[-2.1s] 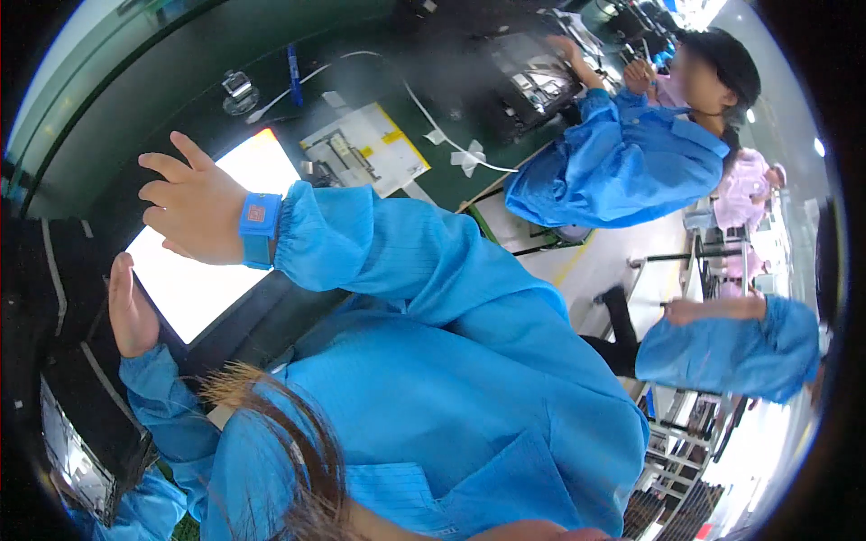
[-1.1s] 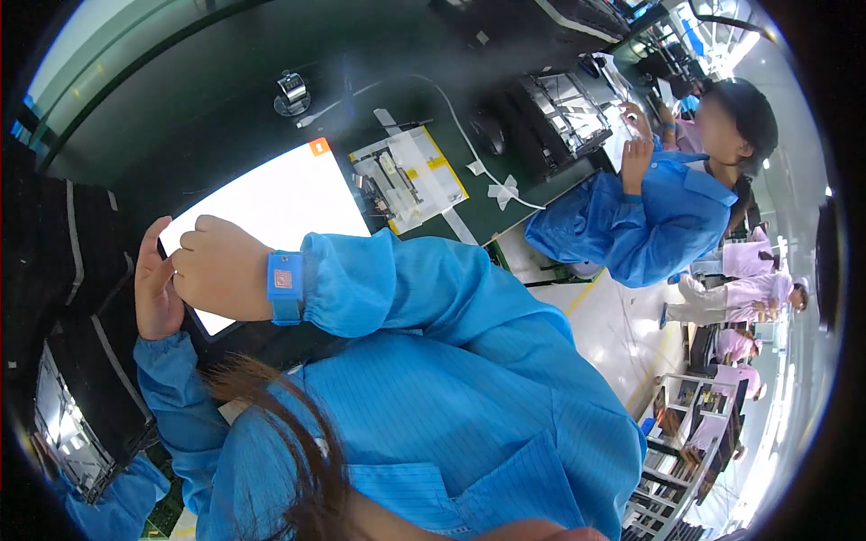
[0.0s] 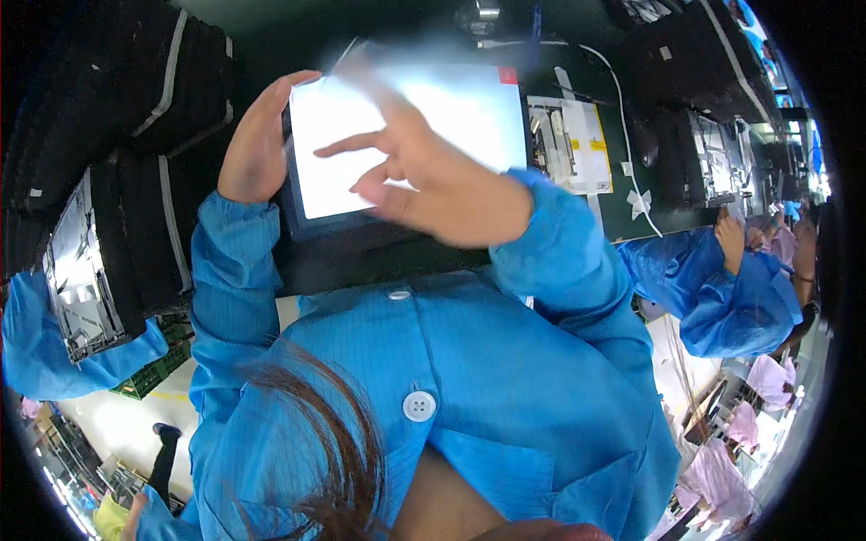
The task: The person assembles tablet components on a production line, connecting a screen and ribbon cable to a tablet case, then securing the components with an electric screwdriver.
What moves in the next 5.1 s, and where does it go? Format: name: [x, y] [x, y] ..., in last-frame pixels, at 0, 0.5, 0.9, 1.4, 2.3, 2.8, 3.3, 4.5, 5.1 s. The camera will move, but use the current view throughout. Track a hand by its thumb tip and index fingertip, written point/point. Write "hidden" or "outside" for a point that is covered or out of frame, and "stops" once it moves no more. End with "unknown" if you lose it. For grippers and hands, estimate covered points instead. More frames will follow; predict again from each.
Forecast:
tablet with film-covered screen: [406, 141] [407, 136] [398, 135] [388, 137] [399, 136] [397, 136] [393, 133] [382, 128] [393, 126]
left hand: [277, 86]/[315, 76] [288, 90]/[309, 76] [303, 111]/[301, 113] [308, 106]/[287, 51] [263, 77]/[319, 65] [264, 76]/[323, 61] [266, 80]/[322, 62] [248, 69]/[308, 58] [259, 77]/[308, 61]
right hand: [352, 202]/[356, 70] [557, 76]/[486, 88] [490, 116]/[491, 73] [440, 82]/[456, 106] [638, 47]/[617, 79] [438, 232]/[452, 199] [409, 202]/[370, 173] [473, 208]/[471, 204] [566, 89]/[562, 74]

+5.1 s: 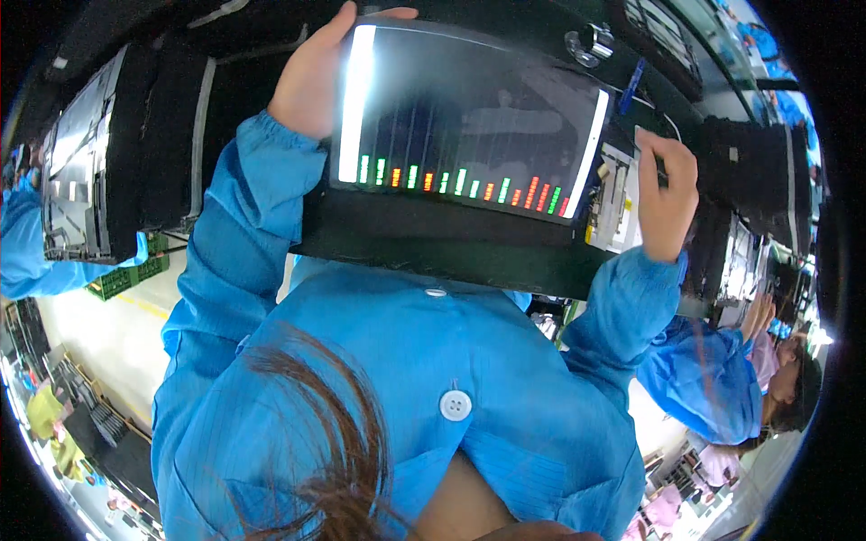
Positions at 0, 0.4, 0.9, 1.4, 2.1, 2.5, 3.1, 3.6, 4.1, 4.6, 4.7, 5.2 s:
tablet with film-covered screen: [471, 119] [452, 122] [419, 121] [410, 119] [451, 115] [469, 115] [473, 108] [476, 100] [478, 102] [474, 107] [473, 107] [474, 100]
short black cable with plug: hidden [600, 117] [595, 157] [591, 160] [601, 147] [626, 168] [626, 168] [626, 168] [626, 168] [613, 162] [611, 163] [599, 139]
left hand: [352, 16]/[407, 20] [326, 17]/[384, 19] [306, 13]/[351, 14] [296, 16]/[347, 13] [327, 12]/[381, 22] [349, 7]/[407, 22] outside/[416, 19] outside/[419, 13] outside/[423, 13] outside/[418, 15] outside/[418, 13] [350, 3]/[406, 14]
right hand: [643, 152]/[645, 138] [596, 124]/[596, 103] [593, 168]/[587, 150] [590, 170]/[584, 151] [596, 158]/[596, 135] [684, 202]/[691, 190] [678, 197]/[685, 183] [680, 192]/[686, 178] [685, 197]/[690, 183] [600, 165]/[598, 143] [598, 166]/[598, 145] [586, 150]/[593, 134]

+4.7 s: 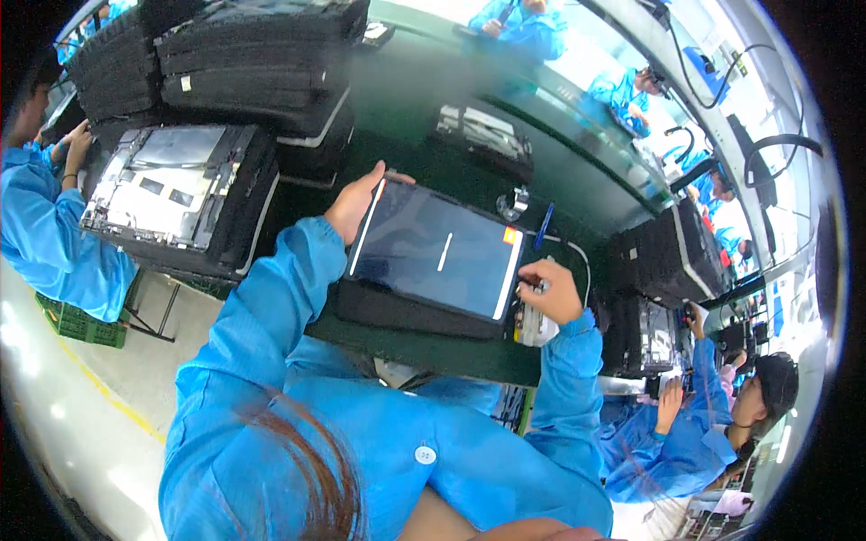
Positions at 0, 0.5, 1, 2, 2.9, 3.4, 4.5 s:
tablet with film-covered screen: [438, 250] [439, 247] [434, 247] [431, 251] [422, 250] [414, 249] [431, 248]
short black cable with plug: [533, 285] [525, 273] [534, 264] [517, 273] [513, 274] [509, 274] [542, 286]
left hand: [380, 162]/[412, 182] [372, 165]/[405, 182] [370, 163]/[399, 181] [368, 165]/[397, 183] [361, 161]/[392, 176] stops
right hand: [523, 288]/[523, 274] [515, 281]/[520, 268] [522, 265]/[531, 255] [521, 273]/[515, 272] [521, 270]/[516, 274] [517, 274]/[511, 275] [599, 305]/[602, 292]

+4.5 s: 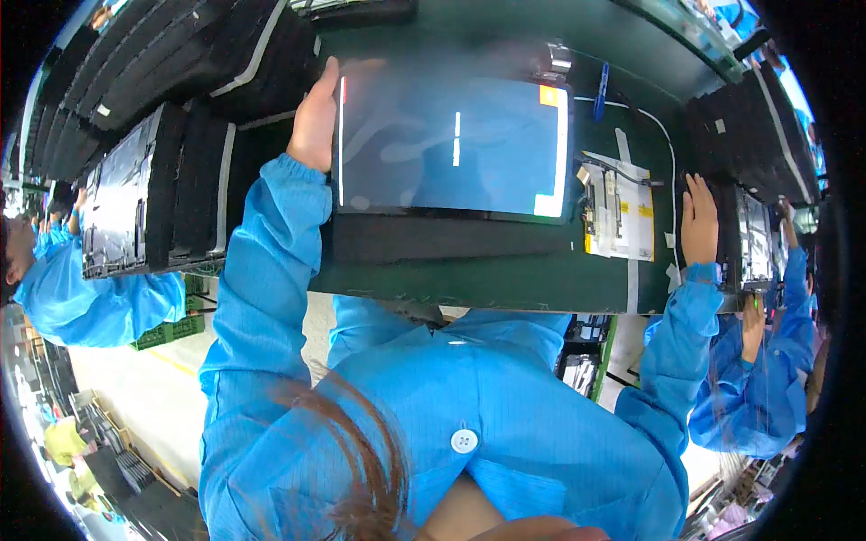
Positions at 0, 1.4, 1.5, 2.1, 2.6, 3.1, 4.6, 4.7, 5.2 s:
white cable: [667, 138] [667, 138] [659, 133] [625, 114] [598, 101] [658, 126] [670, 153] [670, 152] [665, 146]
left hand: [330, 65]/[377, 66] [335, 63]/[383, 62] [339, 61]/[388, 63] [338, 59]/[387, 60] [335, 66]/[379, 66] [332, 67]/[377, 68] [321, 66]/[370, 62] [313, 64]/[365, 62] [312, 64]/[363, 64]
right hand: [688, 194]/[690, 176] [589, 148]/[600, 129] [602, 130]/[617, 109] [616, 130]/[605, 120] [616, 97]/[608, 82] [599, 109]/[596, 91] [581, 163]/[576, 149] [581, 161]/[577, 147] [575, 159]/[570, 149]

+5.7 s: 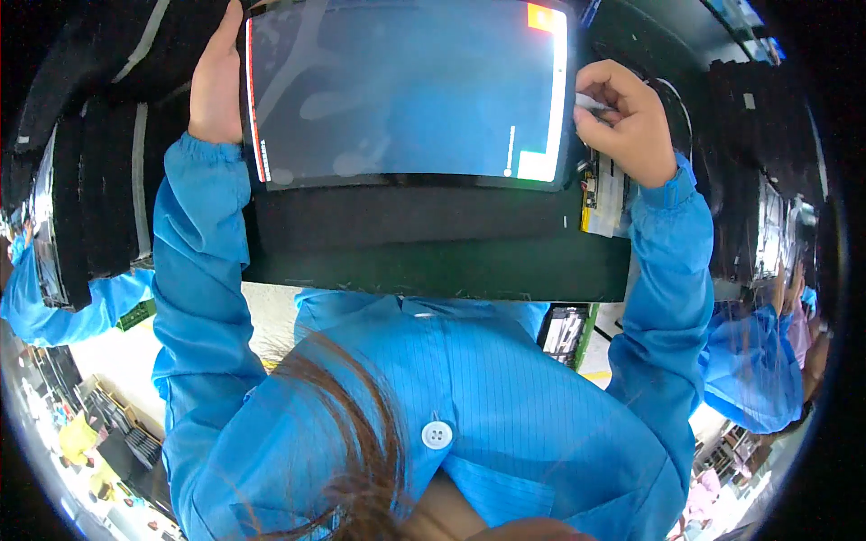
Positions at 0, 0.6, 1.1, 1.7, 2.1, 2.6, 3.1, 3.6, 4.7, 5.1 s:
tablet with film-covered screen: [409, 88] [422, 87] [427, 87] [426, 78] [425, 74] [426, 75] [430, 69] [405, 102] [410, 120] [382, 23]
black foam pad: [409, 214] [409, 214] [409, 214] [409, 214] [409, 214] [409, 214] [409, 214] [409, 214] [411, 211] [374, 79]
blue pen: [590, 12] [590, 12] [590, 12] [590, 12] [590, 12] [590, 12] [590, 12] [590, 12] [594, 22] [636, 3]
left hand: [243, 9]/outside outside outside [256, 5]/outside [252, 10]/outside [255, 9]/outside outside [235, 172]/[208, 107] [444, 199]/[475, 161] [411, 70]/[440, 34]
right hand: [576, 114]/[575, 87] [581, 104]/[582, 84] [551, 151]/[602, 32] [637, 116]/[634, 113] [634, 114]/[634, 115] [588, 165]/[613, 160] [593, 149]/[616, 146] [662, 152]/[688, 125] [617, 20]/[601, 5] [632, 5]/outside

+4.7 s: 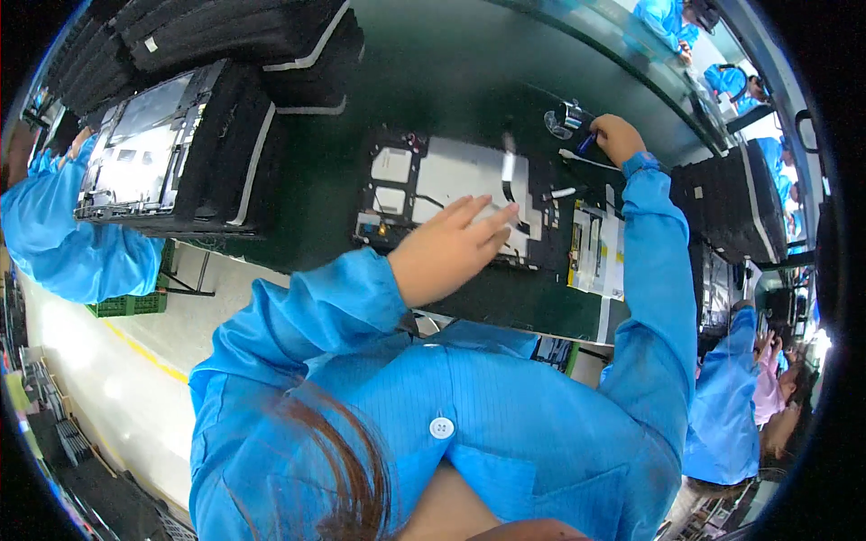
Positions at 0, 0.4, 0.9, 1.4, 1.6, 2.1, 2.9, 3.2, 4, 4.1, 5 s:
tablet with film-covered screen: [457, 196] [443, 120] [448, 119] [444, 121] [444, 120] [440, 47] [426, 14] [426, 14] [426, 14] [426, 14] hidden
black foam pad: [453, 257] [440, 161] hidden hidden hidden [440, 73] hidden hidden hidden hidden hidden
blue pen: [587, 141] [619, 125] [588, 143] [580, 154] [581, 152] [615, 146] [595, 123] [598, 164] hidden hidden hidden
tablet with exposed silver back: [146, 146] [146, 146] [146, 146] [146, 146] [146, 146] [146, 146] [146, 146] [146, 146] [146, 146] [144, 159] [479, 238]
left hand: [478, 252]/[503, 229] [465, 161]/[491, 140] [477, 165]/[495, 134] [467, 158]/[493, 135] [462, 156]/[493, 133] [457, 89]/[442, 81] [491, 110]/[496, 90] [495, 109]/[496, 95] [85, 178]/[90, 181] [82, 173]/[112, 169] [333, 285]/[357, 252]
right hand: [604, 139]/[595, 127] [617, 128]/[616, 115] [553, 132]/[553, 137] [536, 141]/[549, 152] [533, 142]/[548, 152] [628, 152]/[629, 135] [604, 107]/[600, 103] [601, 144]/[607, 140] [257, 91]/[281, 79] [217, 97]/[249, 90] [614, 243]/[598, 225]

